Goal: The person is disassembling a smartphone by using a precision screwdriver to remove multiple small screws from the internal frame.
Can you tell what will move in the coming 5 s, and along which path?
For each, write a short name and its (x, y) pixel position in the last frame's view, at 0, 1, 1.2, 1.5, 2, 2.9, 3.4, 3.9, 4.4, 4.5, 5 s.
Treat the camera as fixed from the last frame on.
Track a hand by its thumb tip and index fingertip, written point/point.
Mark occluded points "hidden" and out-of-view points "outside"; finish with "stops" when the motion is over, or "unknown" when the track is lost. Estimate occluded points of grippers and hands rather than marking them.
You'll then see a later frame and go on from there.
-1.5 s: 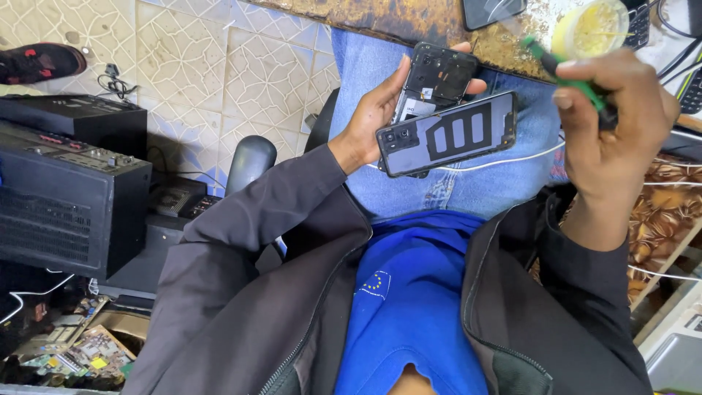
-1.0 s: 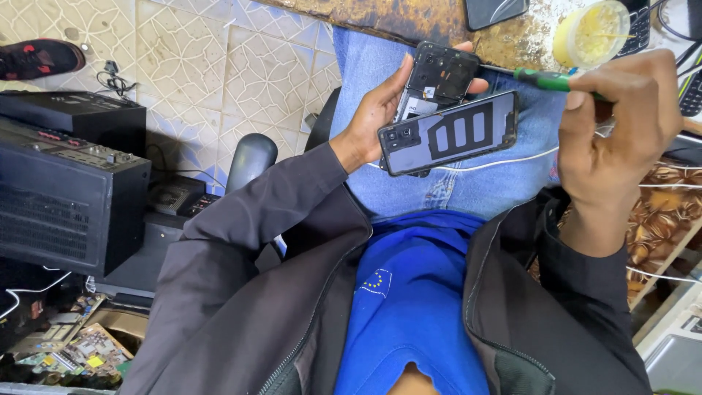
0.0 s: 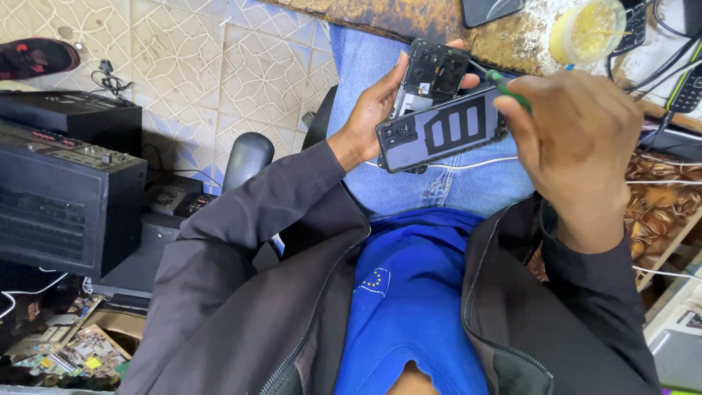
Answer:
green precision screwdriver: (506, 87) (524, 77) (526, 69) (527, 70) (529, 75) (551, 71) (544, 77) (562, 40) (568, 17) (555, 22) (546, 16)
right hand: (498, 102)/(513, 89) (530, 79)/(539, 71) (540, 73)/(540, 61) (535, 79)/(537, 59) (542, 76)/(551, 52) (572, 62)/(567, 58) (563, 75)/(559, 67) (595, 45)/(580, 29) (575, 25)/(550, 37) (558, 33)/(547, 11) (542, 15)/(539, 45)

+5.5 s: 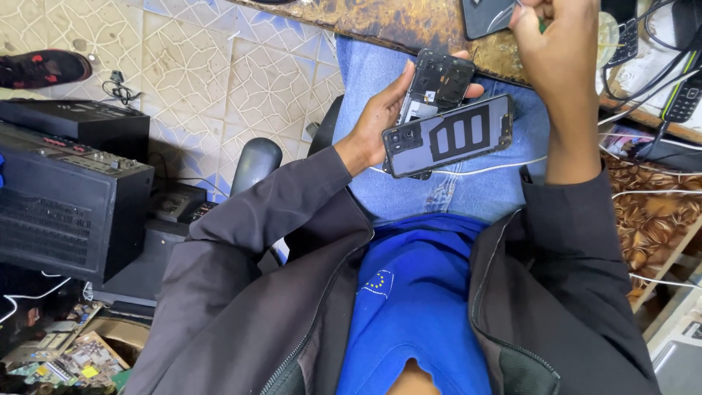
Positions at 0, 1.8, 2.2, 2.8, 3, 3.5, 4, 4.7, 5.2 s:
green precision screwdriver: (541, 22) (569, 54) (573, 56) (564, 50) (560, 53) (555, 58) (550, 63) (510, 77) (501, 72)
right hand: (524, 11)/(534, 21) outside outside/(508, 3) (596, 4)/(554, 30) (596, 33)/(566, 41) (578, 63)/(575, 25) (539, 46)/(564, 48) (531, 89)/(533, 76) (520, 84)/(520, 73)

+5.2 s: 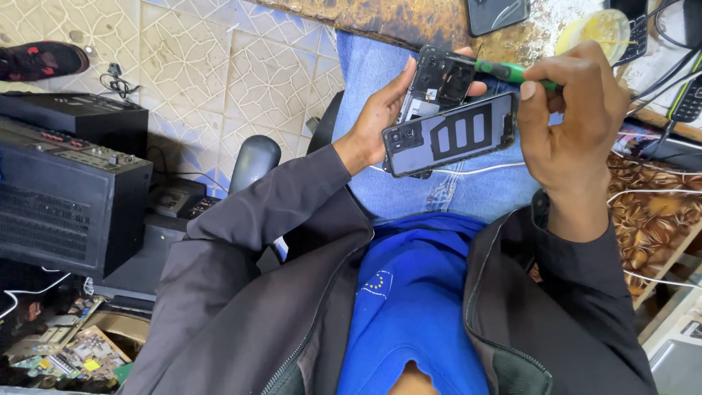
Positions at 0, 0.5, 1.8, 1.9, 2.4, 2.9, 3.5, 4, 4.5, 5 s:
green precision screwdriver: (511, 72) (496, 79) (485, 66) (473, 61) (492, 62) (494, 60) (509, 61) (515, 72) (573, 42) (631, 12)
right hand: (531, 85)/(530, 73) (513, 93)/(510, 92) (490, 66)/(498, 59) (488, 64)/(488, 56) (504, 65)/(510, 62) (514, 63)/(513, 49) (512, 68)/(521, 46) (508, 72)/(523, 34) (618, 37)/(606, 26) (625, 31)/(591, 37)

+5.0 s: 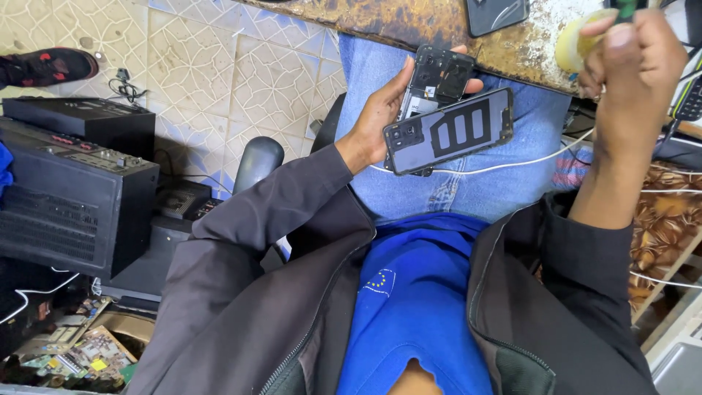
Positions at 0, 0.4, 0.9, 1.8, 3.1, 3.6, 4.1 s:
green precision screwdriver: (625, 11) (572, 33) (536, 11) (534, 15) hidden hidden hidden
left hand: (411, 61)/(462, 54) (411, 60)/(463, 54) (412, 60)/(463, 54) (413, 61)/(464, 56) (412, 62)/(464, 59) (412, 62)/(464, 59) (411, 63)/(455, 73)
right hand: (619, 29)/(587, 36) (568, 44)/(556, 23) (542, 13)/(530, 21) outside unknown

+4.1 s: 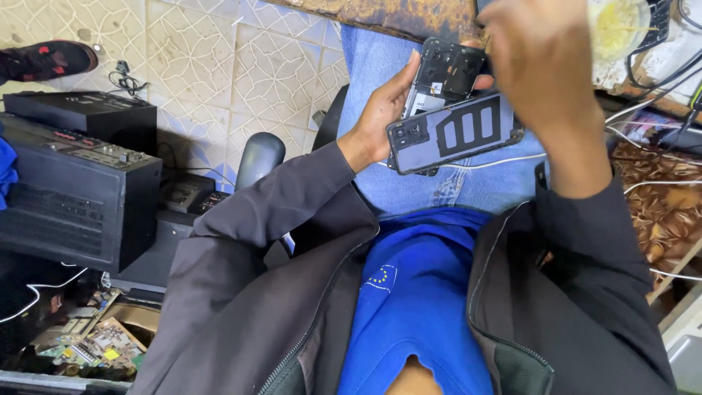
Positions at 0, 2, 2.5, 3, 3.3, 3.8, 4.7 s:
opened black smartphone with loose back cover: (441, 108) (441, 110) (442, 109) (441, 109) (444, 111) (448, 120) (449, 126)
thin metal pry tool: hidden hidden hidden hidden (512, 64) (535, 71) (503, 80)
left hand: (417, 55)/(462, 64) (418, 55)/(477, 60) (420, 55)/(481, 72) (418, 55)/(479, 67) (422, 57)/(483, 62) (425, 61)/(485, 64) (424, 73)/(483, 89)

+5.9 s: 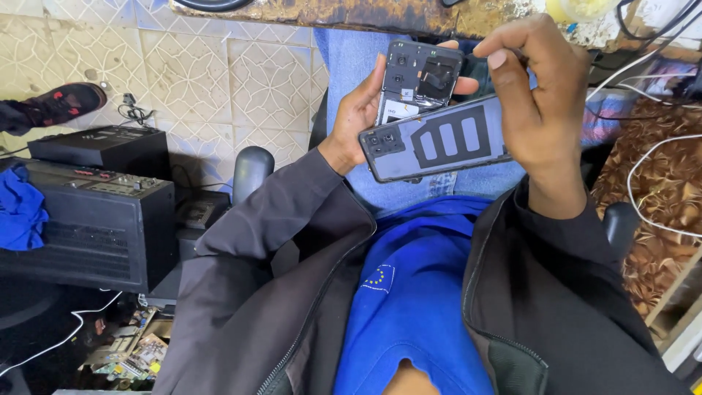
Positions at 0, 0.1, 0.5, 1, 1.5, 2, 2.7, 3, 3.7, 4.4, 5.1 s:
thin metal pry tool: (476, 58) (477, 58) (474, 65) (475, 67) (472, 65) (475, 65) (471, 69) (474, 67) (470, 71) (444, 74) (420, 76)
left hand: (381, 56)/(450, 47) (382, 55)/(451, 48) (383, 57)/(452, 49) (382, 57)/(451, 49) (384, 57)/(451, 49) (386, 62)/(431, 70) (391, 62)/(436, 73) (395, 56)/(459, 58) (393, 65)/(431, 69) (385, 52)/(453, 67) (387, 55)/(430, 65)
right hand: (497, 51)/(481, 52) (497, 52)/(480, 54) (496, 57)/(478, 60) (498, 57)/(478, 60) (495, 52)/(477, 58) (496, 57)/(484, 51) (480, 61)/(469, 58) (482, 62)/(477, 54) (479, 73)/(467, 59) outside/(517, 6) (441, 67)/(431, 77)

